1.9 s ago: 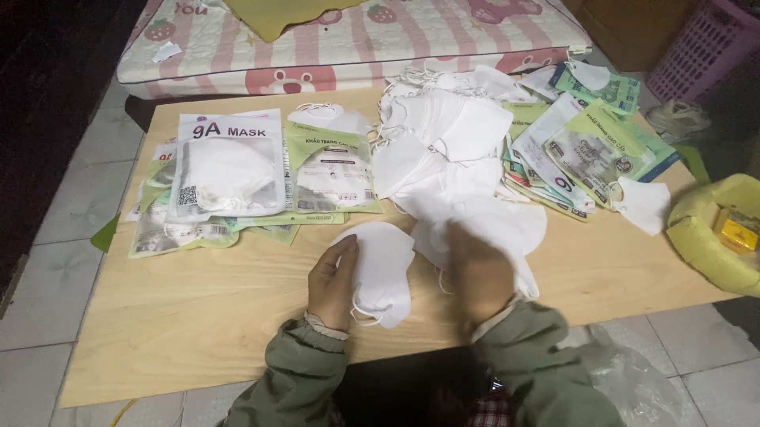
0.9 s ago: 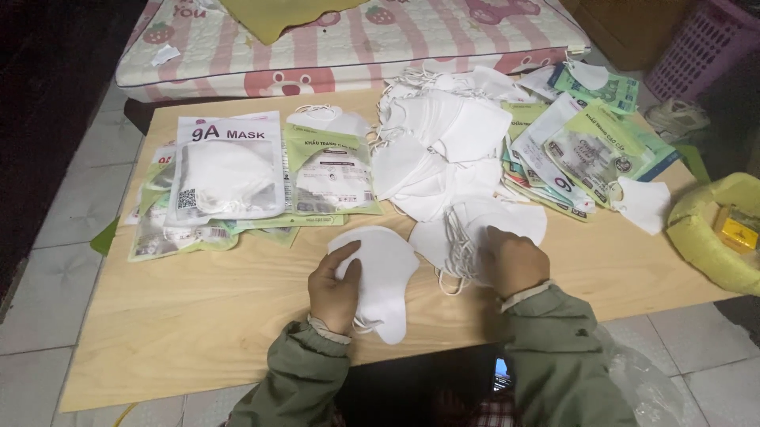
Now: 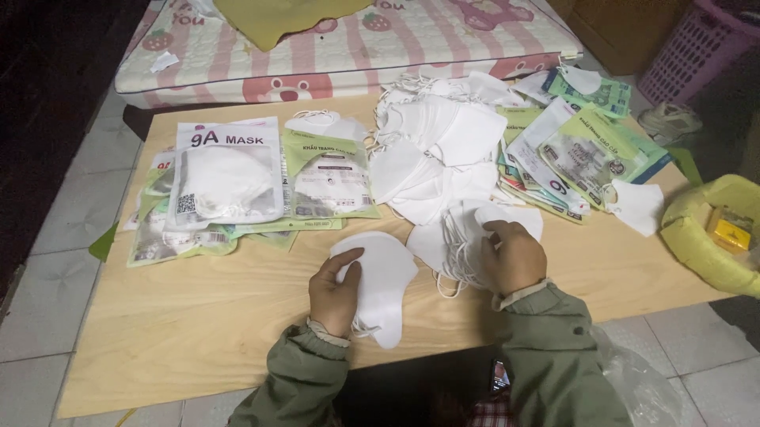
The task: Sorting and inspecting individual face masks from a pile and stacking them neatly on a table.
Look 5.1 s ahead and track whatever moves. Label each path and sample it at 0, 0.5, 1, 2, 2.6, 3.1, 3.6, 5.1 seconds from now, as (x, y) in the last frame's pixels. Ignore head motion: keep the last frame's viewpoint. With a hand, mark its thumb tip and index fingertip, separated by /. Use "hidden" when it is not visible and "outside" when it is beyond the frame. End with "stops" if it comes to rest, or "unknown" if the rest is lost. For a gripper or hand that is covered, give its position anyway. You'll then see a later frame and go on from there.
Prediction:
stack of white face masks: (378, 282) (386, 286) (371, 270) (375, 263) (383, 298) (374, 292) stops
white face mask: (487, 231) (395, 260) (389, 268) hidden hidden hidden hidden hidden
white face mask: hidden (501, 231) (501, 231) (436, 272) (427, 299) (429, 283) (428, 282) (416, 284)
left hand: (356, 267)/(362, 252) (379, 265)/(379, 256) (337, 248)/(327, 253) (338, 262)/(347, 264) (351, 283)/(360, 277) (345, 277)/(353, 276) (347, 277)/(353, 273) (341, 276)/(351, 274)
right hand: (490, 242)/(488, 228) (378, 290)/(372, 268) (460, 232)/(469, 218) (363, 283)/(354, 299) (545, 419)/(551, 414) (520, 389)/(526, 403) (525, 391)/(531, 401) outside/(518, 382)

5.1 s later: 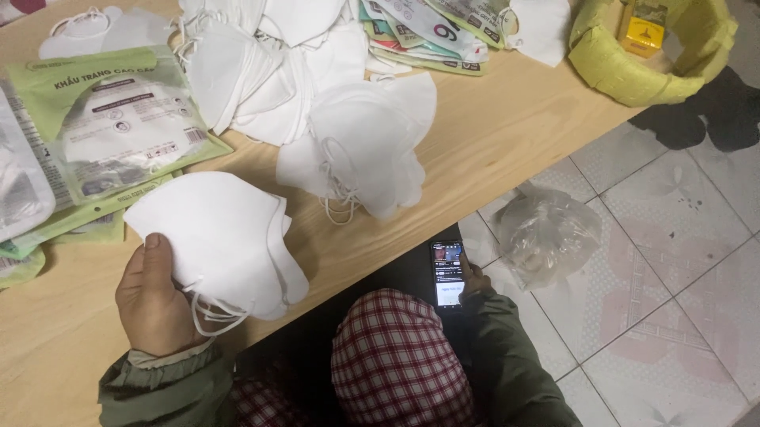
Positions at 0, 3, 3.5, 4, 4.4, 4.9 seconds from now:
stack of white face masks: (220, 244) (173, 257) (187, 262) (183, 252) (193, 231) (209, 235)
white face mask: (211, 240) (169, 253) (183, 258) (179, 249) (190, 226) (208, 228)
white face mask: hidden hidden hidden hidden (358, 118) (346, 128)
left hand: (150, 245)/(178, 232) (66, 248)/(131, 228) (79, 251)/(143, 233) (77, 243)/(137, 226) (89, 210)/(133, 211) (135, 218)/(149, 208)

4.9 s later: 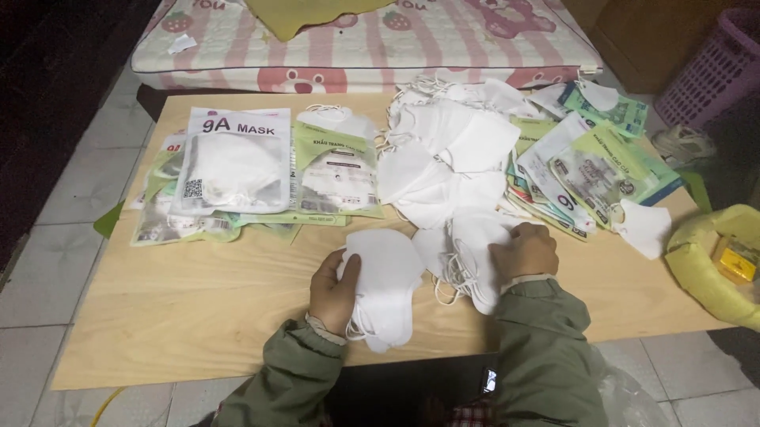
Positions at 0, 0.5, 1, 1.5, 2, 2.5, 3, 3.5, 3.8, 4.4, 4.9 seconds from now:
stack of white face masks: (384, 285) (395, 280) (409, 287) (392, 282) (394, 281) (398, 282) (394, 278) (394, 279) stops
white face mask: (481, 249) (464, 240) (412, 278) (394, 275) hidden hidden hidden hidden hidden hidden hidden
white face mask: hidden hidden hidden (489, 247) (476, 252) (415, 267) (396, 272) (396, 273) (396, 271) hidden hidden
white face mask: hidden hidden hidden hidden hidden hidden (481, 252) (485, 251) (471, 254) (403, 282) (400, 282)
left hand: (351, 256)/(356, 252) (373, 248)/(379, 238) (385, 249)/(384, 249) (372, 243)/(368, 242) (367, 248)/(373, 244) (370, 245)/(379, 239) (363, 243)/(368, 235) (363, 250)/(363, 230) (368, 247)/(372, 237) (375, 249)/(374, 235) (369, 253)/(375, 240)
right hand: (494, 247)/(516, 236) (502, 224)/(505, 219) (451, 246)/(448, 239) (491, 252)/(513, 236) (495, 238)/(507, 219) (420, 253)/(431, 227) (484, 238)/(502, 222) (495, 245)/(514, 232) (492, 231)/(500, 220) (451, 240)/(452, 228) (494, 251)/(517, 232)

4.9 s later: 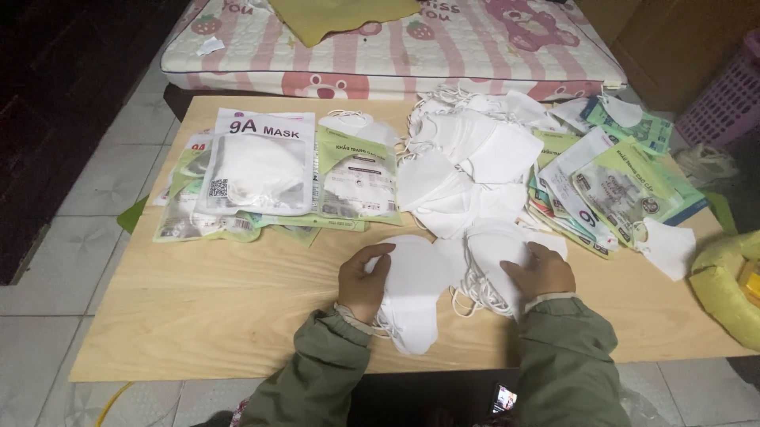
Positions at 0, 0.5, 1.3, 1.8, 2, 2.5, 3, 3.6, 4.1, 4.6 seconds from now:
white face mask: (499, 261) (502, 257) (414, 282) (413, 280) (411, 280) (415, 282) hidden hidden hidden hidden
white face mask: hidden hidden hidden (498, 257) (498, 257) (492, 270) (428, 289) (418, 286) (409, 282) (408, 283)
left hand: (386, 256)/(392, 244) (388, 254)/(394, 245) (385, 247)/(390, 250) (382, 247)/(388, 249) (380, 246)/(387, 247) (385, 252)/(380, 229) (401, 247)/(400, 245) (387, 248)/(392, 247) (382, 248)/(383, 247) (386, 246)/(384, 242)
right hand: (508, 264)/(532, 246) (528, 246)/(535, 240) (446, 250)/(452, 237) (512, 261)/(536, 244) (511, 261)/(535, 245) (505, 241)/(511, 232) (432, 262)/(439, 250) (508, 255)/(535, 236) (507, 262)/(535, 241) (527, 247)/(535, 241)

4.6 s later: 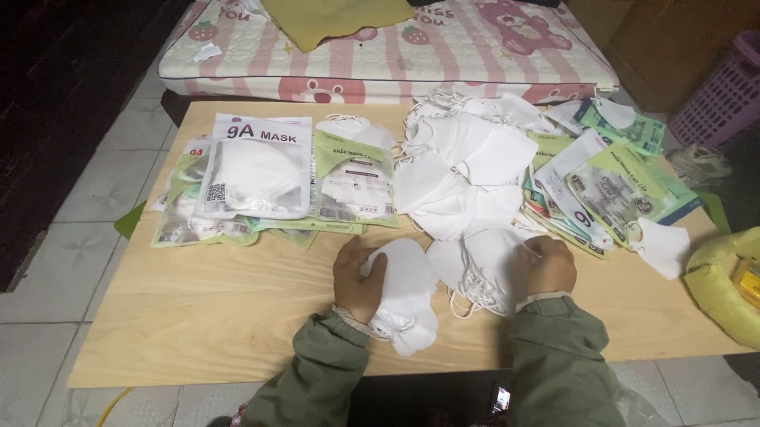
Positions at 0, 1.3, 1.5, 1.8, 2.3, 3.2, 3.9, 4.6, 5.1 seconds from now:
white face mask: (496, 259) (411, 276) (412, 276) (411, 277) (411, 279) (408, 279) (409, 280) hidden hidden
white face mask: hidden (495, 260) (495, 260) (495, 260) (495, 260) (495, 260) (496, 256) (419, 280) (411, 276)
left hand: (382, 250)/(380, 246) (379, 253)/(386, 249) (376, 254)/(382, 252) (374, 251)/(383, 251) (377, 253)/(384, 252) (377, 253)/(384, 251) (379, 253)/(386, 251) (392, 256)/(395, 254) (373, 250)/(381, 249)
right hand: (521, 250)/(529, 244) (509, 246)/(520, 238) (507, 261)/(532, 248) (507, 263)/(538, 244) (516, 262)/(539, 246) (508, 262)/(532, 244) (530, 239)/(536, 233) (442, 254)/(444, 250) (512, 252)/(534, 240)

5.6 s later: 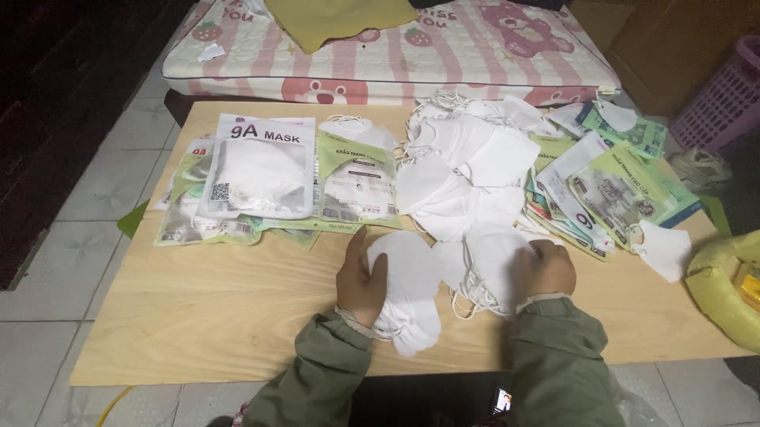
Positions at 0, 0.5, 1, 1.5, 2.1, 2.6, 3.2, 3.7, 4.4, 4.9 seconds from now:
white face mask: (496, 263) (449, 277) (419, 285) (411, 285) (411, 286) hidden hidden hidden hidden hidden
white face mask: hidden hidden hidden (499, 263) (505, 253) (417, 281) (408, 287) (404, 277) hidden hidden
white face mask: hidden hidden hidden hidden hidden hidden (496, 260) (499, 256) (412, 274) (406, 280)
left hand: (382, 254)/(363, 228) (386, 259)/(377, 229) (402, 263)/(401, 239) (392, 260)/(400, 248) (395, 258)/(402, 250) (399, 258)/(398, 260) (394, 258)/(381, 255) (386, 252)/(379, 240) (400, 257)/(394, 247) (390, 256)/(350, 220)
right hand: (524, 252)/(534, 244) (472, 247)/(474, 242) (436, 250)/(436, 248) (512, 263)/(535, 249) (535, 240)/(540, 235) (441, 253)/(441, 247) (504, 263)/(535, 245) (524, 244)/(541, 232) (438, 255)/(438, 255) (500, 253)/(522, 239)

